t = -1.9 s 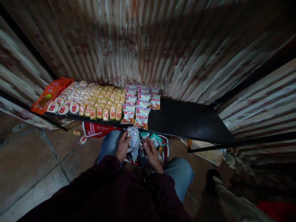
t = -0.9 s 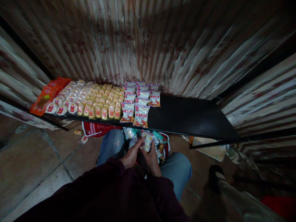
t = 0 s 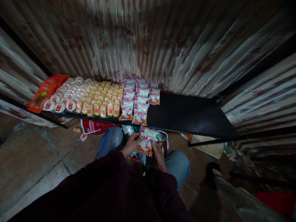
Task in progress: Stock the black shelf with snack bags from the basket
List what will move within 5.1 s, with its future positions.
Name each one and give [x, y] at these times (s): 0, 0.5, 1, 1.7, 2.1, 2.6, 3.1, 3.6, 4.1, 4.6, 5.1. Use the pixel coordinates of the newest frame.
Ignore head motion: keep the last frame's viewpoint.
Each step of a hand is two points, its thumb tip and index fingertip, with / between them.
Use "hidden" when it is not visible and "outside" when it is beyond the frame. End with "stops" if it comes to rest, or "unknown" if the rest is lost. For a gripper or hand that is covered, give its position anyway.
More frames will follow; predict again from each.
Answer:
white snack bag with striped edges: [147, 141] [150, 140] [151, 140] [154, 139] [155, 138] [153, 136] [155, 135] [162, 135] [168, 128] [165, 127] [166, 117]
left hand: [144, 137]/[142, 136] [146, 134]/[144, 134] [145, 135]/[144, 136] [145, 135]/[144, 130] [154, 140]/[152, 132] [153, 139]/[152, 132] [154, 138]/[154, 133] [157, 134]/[157, 130] [163, 136]/[163, 129] [158, 137]/[161, 128] [160, 130]/[162, 120]
right hand: [153, 141]/[149, 138] [150, 146]/[153, 137] [155, 145]/[156, 138] [157, 144]/[159, 138] [159, 145]/[159, 137] [157, 146]/[157, 139] [160, 145]/[159, 138] [157, 144]/[164, 134] [169, 139]/[172, 131] [169, 135]/[170, 129] [167, 125]/[168, 121]

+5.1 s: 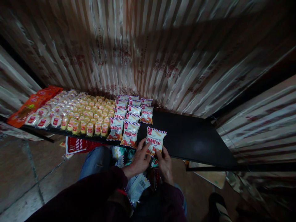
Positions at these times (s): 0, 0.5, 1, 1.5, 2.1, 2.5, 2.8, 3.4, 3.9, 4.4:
white snack bag with striped edges: [154, 141] [153, 132] [151, 126] [149, 123] [147, 123] [147, 122] [147, 121] [147, 122] [145, 125] [145, 125]
left hand: [148, 155]/[151, 143] [150, 147]/[150, 134] [150, 139]/[149, 128] [150, 136]/[147, 126] [149, 134]/[145, 126] [149, 135]/[144, 126] [149, 136]/[144, 126] [150, 141]/[146, 128] [149, 159]/[151, 149] [117, 169]/[120, 160]
right hand: [157, 149]/[159, 143] [156, 139]/[157, 133] [154, 131]/[154, 127] [153, 128]/[153, 125] [151, 129]/[152, 125] [153, 121]/[155, 119] [152, 120]/[154, 119] [157, 124]/[158, 122] [152, 145]/[151, 140] [125, 175]/[123, 168]

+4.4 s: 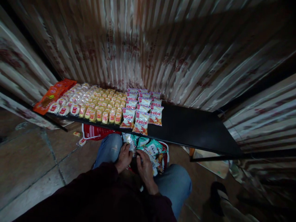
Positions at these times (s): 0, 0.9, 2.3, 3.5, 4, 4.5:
white snack bag with striped edges: [131, 148] [132, 152] [137, 155] [140, 158] [147, 151] [144, 149]
left hand: [130, 152]/[132, 145] [131, 154]/[130, 146] [138, 153]/[137, 147] [138, 140]/[139, 145] [140, 148]/[142, 143] [141, 143]/[140, 143]
right hand: [138, 156]/[136, 151] [133, 159]/[135, 149] [139, 159]/[145, 150] unknown

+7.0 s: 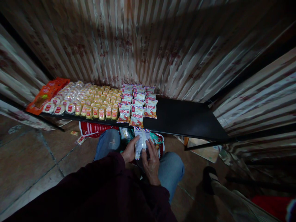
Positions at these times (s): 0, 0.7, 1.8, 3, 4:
white snack bag with striped edges: [142, 142] [144, 140] [154, 138] [157, 118] [156, 116]
left hand: [139, 136]/[145, 138] [143, 136]/[146, 134] [147, 144]/[149, 133] [153, 125]/[153, 115] [155, 127]/[153, 116]
right hand: [145, 150]/[146, 141] [141, 151]/[148, 141] [158, 143]/[159, 138] [159, 123]/[160, 120] [161, 118]/[160, 119]

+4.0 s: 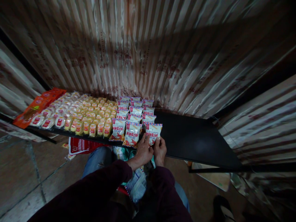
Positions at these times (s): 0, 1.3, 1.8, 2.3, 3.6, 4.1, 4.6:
white snack bag with striped edges: [153, 134] [149, 131] [148, 131] [148, 131] [147, 134] stops
left hand: [151, 149]/[149, 135] [152, 143]/[149, 133] [152, 142]/[149, 134] [151, 142]/[149, 133] [141, 189]/[146, 177] [131, 186]/[136, 174] [125, 182]/[128, 169]
right hand: [158, 138]/[157, 137] [153, 134]/[156, 132] [153, 134]/[157, 132] [154, 131]/[156, 128] [157, 167]/[157, 162] [153, 173]/[155, 167] [153, 177]/[156, 170]

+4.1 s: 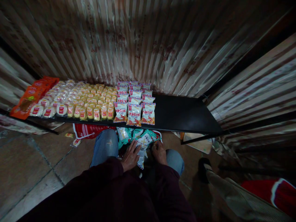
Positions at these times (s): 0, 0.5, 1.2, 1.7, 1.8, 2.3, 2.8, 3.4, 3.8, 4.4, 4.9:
white snack bag with striped edges: hidden [155, 147] [163, 147] [154, 140] [150, 140] [146, 140] [142, 142] [144, 139] [146, 139] [150, 137] [151, 136]
left hand: [138, 156]/[141, 147] [133, 153]/[134, 144] [135, 158]/[137, 146] [136, 155]/[137, 144] [137, 152]/[138, 144] [138, 137]/[138, 137] [138, 132]/[135, 133] [143, 136]/[140, 132] [143, 137]/[140, 133] [143, 141]/[142, 134] [143, 142]/[143, 135]
right hand: [155, 145]/[156, 140] [155, 147]/[157, 143] [168, 148]/[170, 144] [161, 144]/[161, 140] [159, 144]/[161, 140] [154, 145]/[157, 141] [153, 144]/[149, 142] [148, 141]/[146, 137] [150, 141]/[147, 138] [153, 140]/[152, 137] [154, 140]/[156, 136]

